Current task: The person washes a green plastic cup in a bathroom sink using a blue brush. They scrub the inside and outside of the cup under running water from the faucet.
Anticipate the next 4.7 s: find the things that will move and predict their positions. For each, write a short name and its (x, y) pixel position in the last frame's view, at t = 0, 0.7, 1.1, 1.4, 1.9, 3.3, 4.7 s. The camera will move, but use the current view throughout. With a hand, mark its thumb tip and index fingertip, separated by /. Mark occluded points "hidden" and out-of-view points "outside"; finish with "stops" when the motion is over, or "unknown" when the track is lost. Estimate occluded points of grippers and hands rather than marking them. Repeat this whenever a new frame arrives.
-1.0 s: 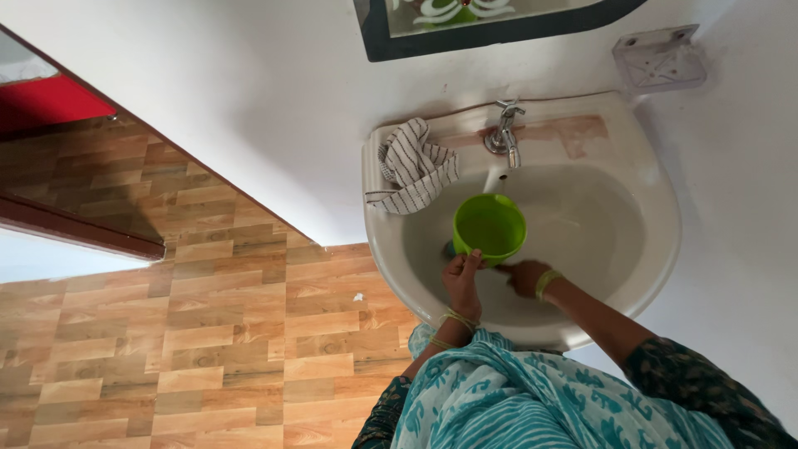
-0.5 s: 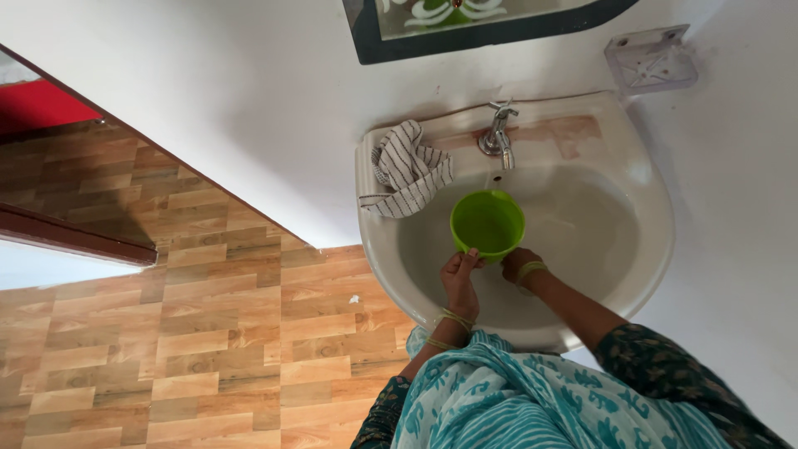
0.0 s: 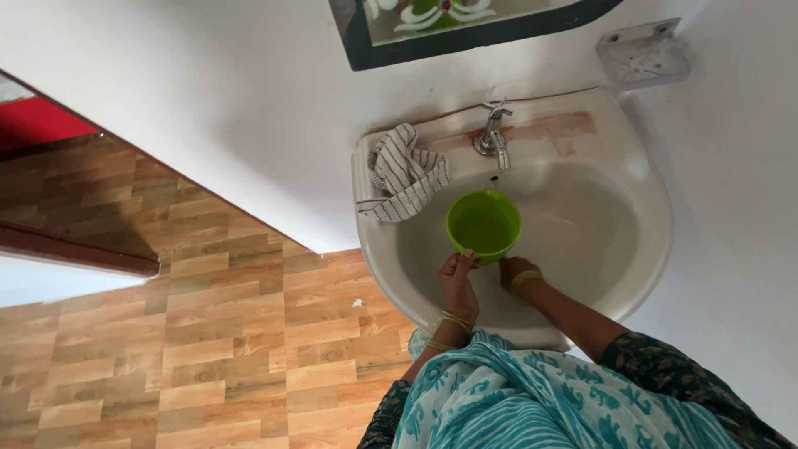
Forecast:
green plastic cup: (484, 226) (486, 233) (490, 235) (489, 235) (490, 233) (481, 237) (467, 236)
blue scrub brush: hidden (524, 256) (500, 280) (514, 266) (491, 279) (510, 260) (549, 232)
left hand: (469, 252)/(472, 266) (472, 252)/(475, 261) (475, 251)/(478, 262) (478, 250)/(479, 263) (478, 250)/(480, 262) (463, 254)/(465, 265) (453, 252)/(456, 260)
right hand: (505, 277)/(503, 268) (553, 277)/(529, 250) (541, 292)/(516, 265) (551, 293)/(526, 262) (529, 295)/(502, 270) (533, 278)/(506, 256) (575, 255)/(560, 235)

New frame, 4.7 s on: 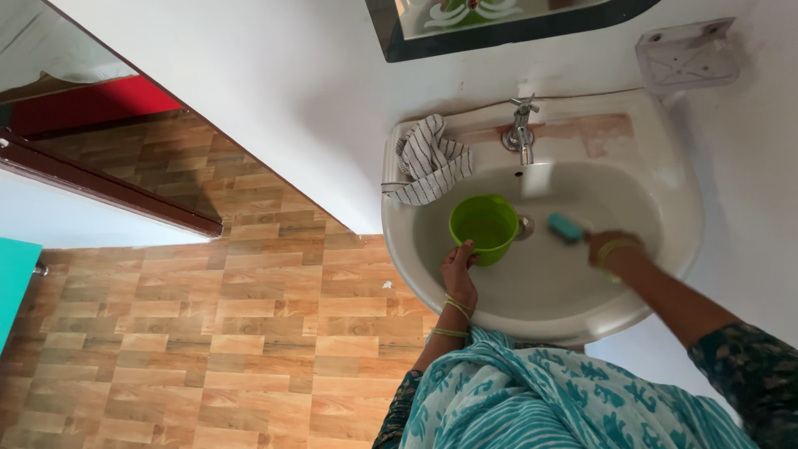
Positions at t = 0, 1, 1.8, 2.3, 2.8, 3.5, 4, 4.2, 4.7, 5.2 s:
blue scrub brush: (572, 231) (499, 273) (523, 239) (537, 219) (540, 222) (539, 227) (548, 236) (550, 228) (554, 231) (535, 227)
right hand: (598, 257)/(585, 236) (540, 289)/(515, 271) (512, 271)/(499, 253) (557, 254)/(553, 225) (567, 254)/(553, 226) (565, 251)/(551, 228) (573, 249)/(571, 243) (572, 244)/(563, 229) (583, 242)/(574, 234) (569, 251)/(544, 227)

